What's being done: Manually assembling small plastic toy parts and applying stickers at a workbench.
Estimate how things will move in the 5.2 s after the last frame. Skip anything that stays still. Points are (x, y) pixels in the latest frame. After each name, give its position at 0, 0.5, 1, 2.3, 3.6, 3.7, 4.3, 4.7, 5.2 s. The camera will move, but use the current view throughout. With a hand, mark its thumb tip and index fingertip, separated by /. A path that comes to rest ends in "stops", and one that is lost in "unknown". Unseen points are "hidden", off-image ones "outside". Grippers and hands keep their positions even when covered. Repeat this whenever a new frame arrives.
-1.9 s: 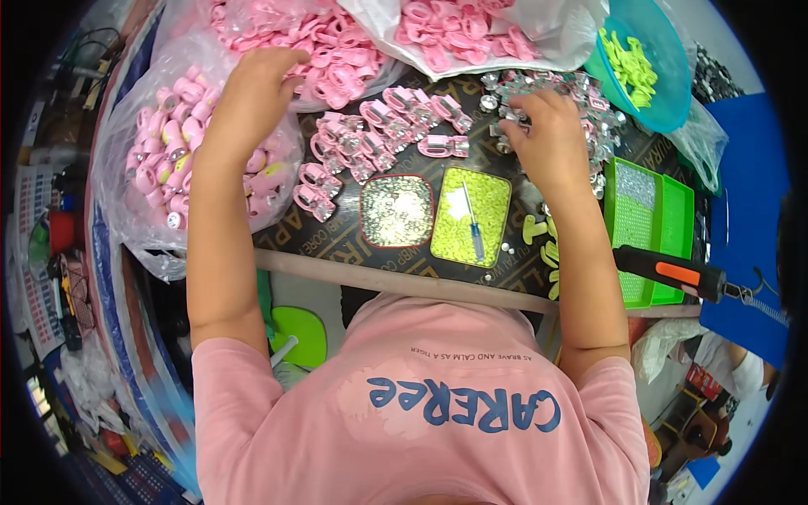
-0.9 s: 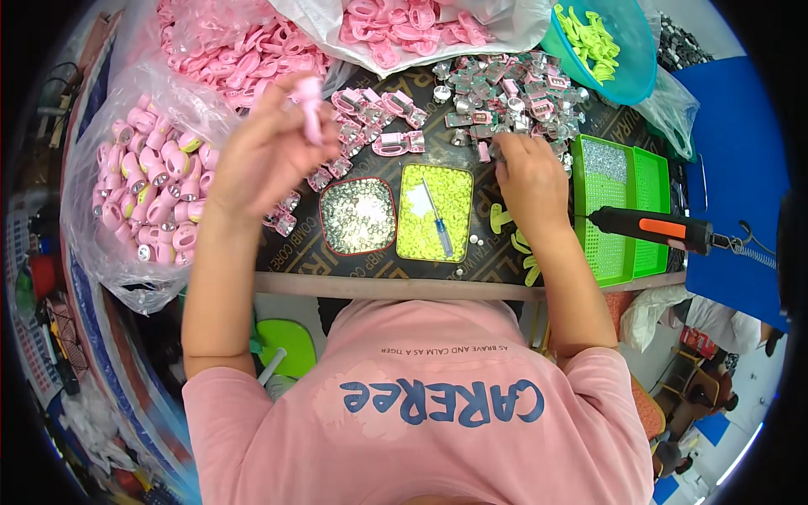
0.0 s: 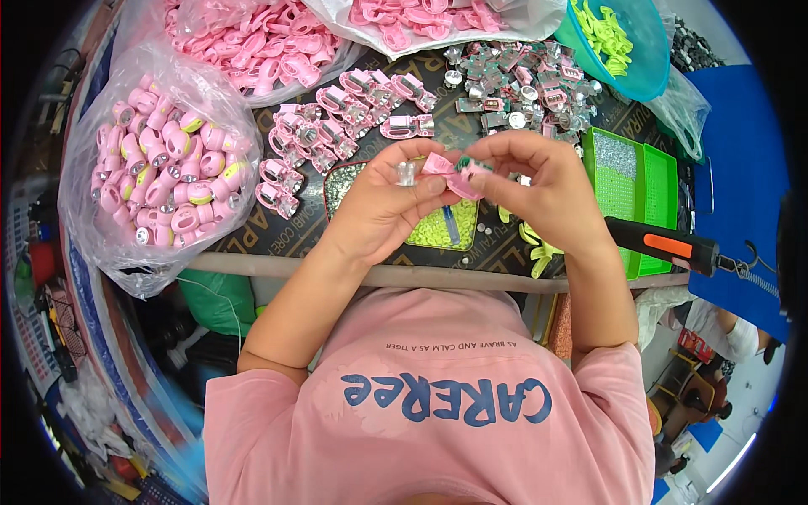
pink plastic toy shell: (452, 177) (453, 179) (455, 175) (437, 183) (422, 176) (423, 176) (397, 161) (337, 157) (273, 156)
LED and battery module with silver reflector: (470, 169) (464, 179) (466, 174) (447, 153) (431, 171) (430, 171) (399, 161) (340, 159) (275, 160)
LED and battery module with silver reflector: hidden hidden hidden hidden hidden hidden (494, 139) (493, 138) (488, 123)
left hand: (438, 181)/(444, 147) (443, 182)/(444, 152) (439, 175)/(437, 151) (426, 179)/(433, 172) (430, 187)/(424, 159) (431, 186)/(424, 155) (393, 178)/(402, 146) (274, 176)/(290, 153) (255, 72)/(268, 56)
right hand: (476, 177)/(473, 152) (477, 193)/(468, 164) (468, 189)/(468, 161) (452, 169)/(453, 144) (449, 186)/(448, 172) (447, 187)/(448, 172) (424, 181)/(426, 154) (501, 139)/(508, 134) (490, 148)/(493, 149)

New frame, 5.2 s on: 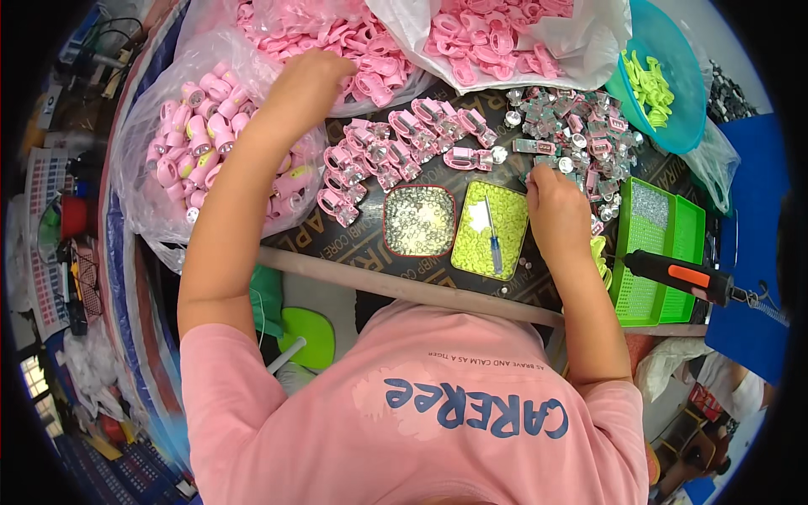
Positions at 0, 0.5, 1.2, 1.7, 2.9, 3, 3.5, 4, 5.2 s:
pink plastic toy shell: hidden (384, 97) (503, 207) (505, 203) (510, 197) (509, 198) (510, 204) (476, 210) (485, 208)
LED and battery module with silver reflector: (539, 164) (534, 182) (514, 194) (516, 205) (519, 196) (518, 195) (518, 206) (483, 211) (487, 206)
left hand: (330, 81)/(343, 69) (374, 95)/(386, 87) (496, 186)/(509, 168) (497, 193)/(499, 173) (502, 196)/(499, 172) (500, 194)/(496, 172) (495, 196)/(494, 177) (487, 199)/(498, 178) (497, 212)/(490, 196)
right hand: (538, 187)/(541, 189) (541, 185)/(538, 175) (516, 201)/(515, 188) (519, 210)/(520, 198) (531, 202)/(533, 190) (528, 206)/(532, 192) (516, 222)/(525, 204) (529, 193)/(522, 188) (525, 190)/(519, 182)

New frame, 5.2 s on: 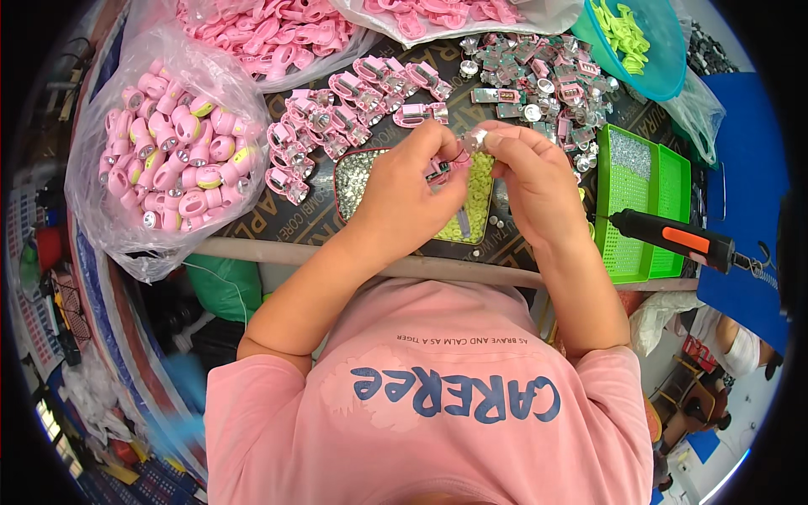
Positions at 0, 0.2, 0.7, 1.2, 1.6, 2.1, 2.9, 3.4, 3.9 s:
pink plastic toy shell: (444, 167) (440, 164) (436, 159) (414, 147) (349, 97) (351, 73) stops
LED and battery module with silver reflector: (447, 164) (453, 155) (445, 154) (420, 146) (354, 100) (358, 76) stops
pink plastic toy shell: hidden hidden hidden hidden hidden hidden (316, 22) (507, 149) (502, 153)
LED and battery module with silver reflector: hidden hidden hidden hidden hidden hidden (576, 89) (556, 91) (509, 147)
left hand: (458, 170)/(449, 153) (450, 166)/(441, 157) (441, 165)/(434, 149) (417, 161)/(420, 127) (331, 115)/(350, 95) (274, 53)/(282, 33) (317, 34)/(326, 6) (491, 114)/(503, 117) (495, 125)/(491, 118)
right hand: (488, 142)/(481, 134) (486, 148)/(483, 140) (469, 166)/(476, 154) (462, 170)/(464, 143) (544, 126)/(547, 110) (522, 103)/(511, 90) (571, 90)/(578, 78) (555, 92)/(558, 79) (513, 154)/(511, 139)

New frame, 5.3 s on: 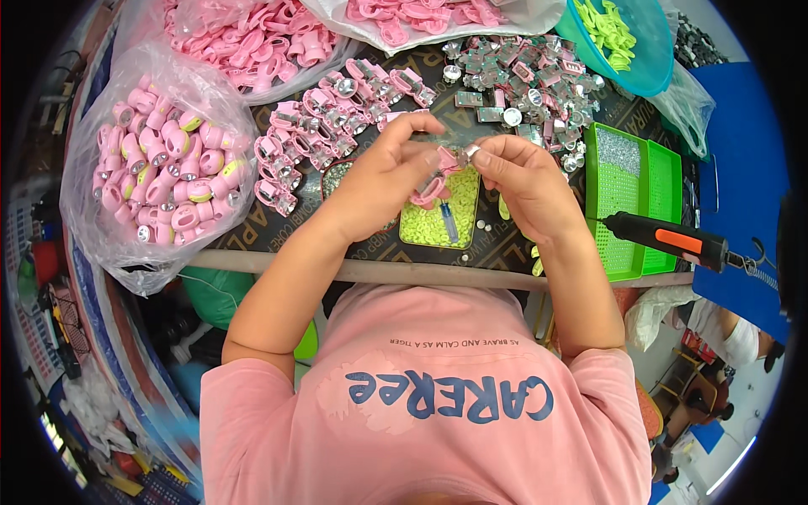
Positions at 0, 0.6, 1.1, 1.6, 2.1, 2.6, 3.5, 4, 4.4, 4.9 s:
pink plastic toy shell: (436, 177) (440, 169) (442, 173) (439, 164) (444, 160) (402, 161) (396, 169) (423, 171) (415, 173) (415, 169)
LED and battery module with silver reflector: (444, 170) (457, 161) (461, 157) (446, 160) (449, 157) (411, 158) (402, 168) (427, 172) (422, 171) (423, 165)
left hand: (441, 161)/(442, 137) (447, 178)/(437, 168) (447, 177)/(439, 164) (438, 175)/(437, 147) (437, 182)/(446, 145) (411, 168)/(417, 139) (396, 182)/(408, 150) (413, 186)/(426, 153) (408, 186)/(423, 154) (414, 180)/(428, 158)
right hand: (480, 156)/(474, 154) (471, 165)/(473, 161) (480, 158)/(475, 154) (458, 173)/(469, 164) (456, 175)/(468, 164) (431, 164)/(434, 148) (411, 164)/(425, 163) (430, 164)/(439, 167) (434, 168)/(439, 172) (435, 176)/(437, 165)

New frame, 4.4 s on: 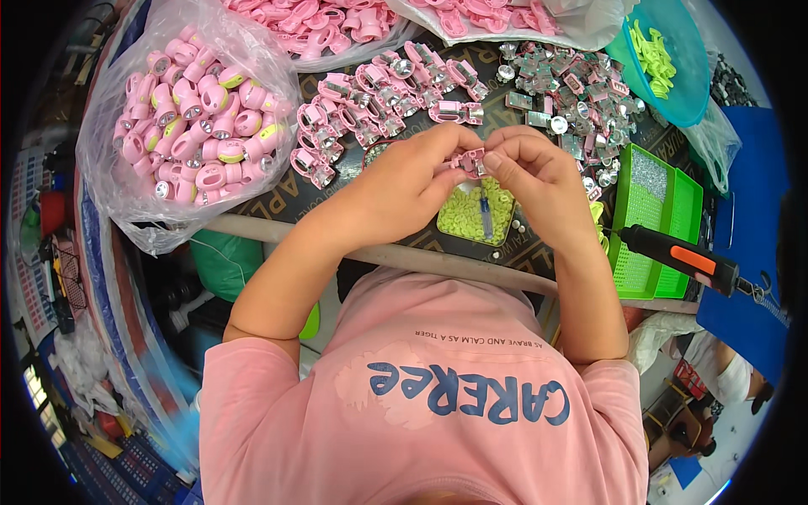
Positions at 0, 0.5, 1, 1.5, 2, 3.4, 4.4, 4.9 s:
pink plastic toy shell: (465, 163) (465, 159) (459, 151) (335, 117) (328, 100) hidden hidden hidden
LED and battery module with silver reflector: (472, 162) (474, 156) (464, 149) (337, 122) (332, 108) hidden hidden hidden
pink plastic toy shell: hidden hidden hidden hidden hidden (328, 18) (455, 129) (465, 134)
LED and battery module with silver reflector: hidden hidden (581, 177) (581, 177) (582, 170) (587, 136) (510, 110) (491, 137)
left hand: (457, 174)/(476, 146) (464, 169)/(478, 151) (456, 163)/(462, 143) (321, 131)/(343, 107) (314, 114)/(334, 91) (350, 26)/(346, 10) (439, 108)/(444, 94) (451, 118)/(455, 115)
right hand: (484, 161)/(488, 166) (484, 168)/(488, 159) (473, 164)/(483, 158) (570, 135)/(578, 118) (576, 172)/(580, 164) (579, 146)/(564, 131) (487, 126)/(483, 107) (475, 153)/(479, 137)

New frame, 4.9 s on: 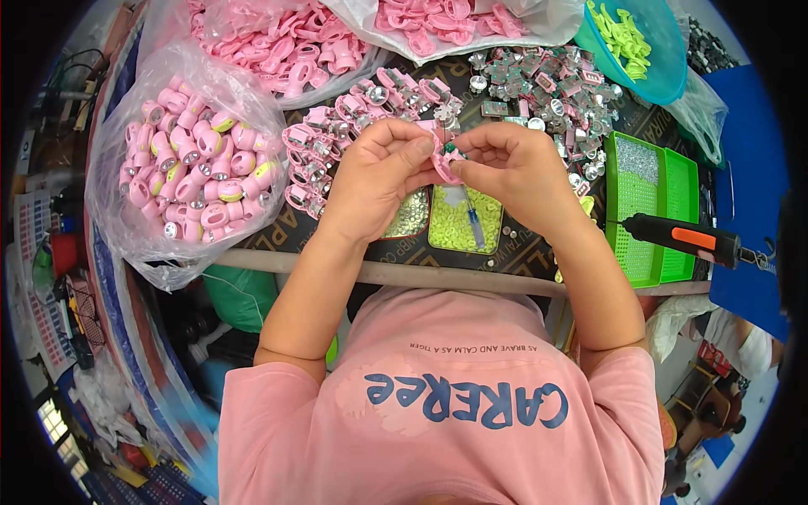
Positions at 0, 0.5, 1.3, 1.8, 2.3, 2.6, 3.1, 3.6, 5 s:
pink plastic toy shell: (439, 151) (446, 161) (461, 154) (454, 172) (443, 166) (443, 173) (439, 168) (441, 164) hidden
LED and battery module with silver reflector: (452, 154) (449, 158) (461, 153) (455, 171) (463, 167) (450, 173) (445, 168) (436, 166) hidden
left hand: (423, 138)/(428, 135) (428, 137)/(431, 137) (427, 136)/(434, 137) (438, 152)/(440, 147) (443, 169)/(450, 142) (454, 180)/(458, 170) (453, 177)/(448, 153) (445, 186)/(444, 142) (293, 82)/(295, 70)
right hand: (453, 168)/(456, 152) (454, 166)/(455, 146) (464, 181)/(465, 137) (475, 183)/(485, 134) (491, 152)/(489, 166) (490, 156)/(485, 168) (464, 169)/(472, 165) (455, 162)/(454, 162) (532, 153)/(533, 133)

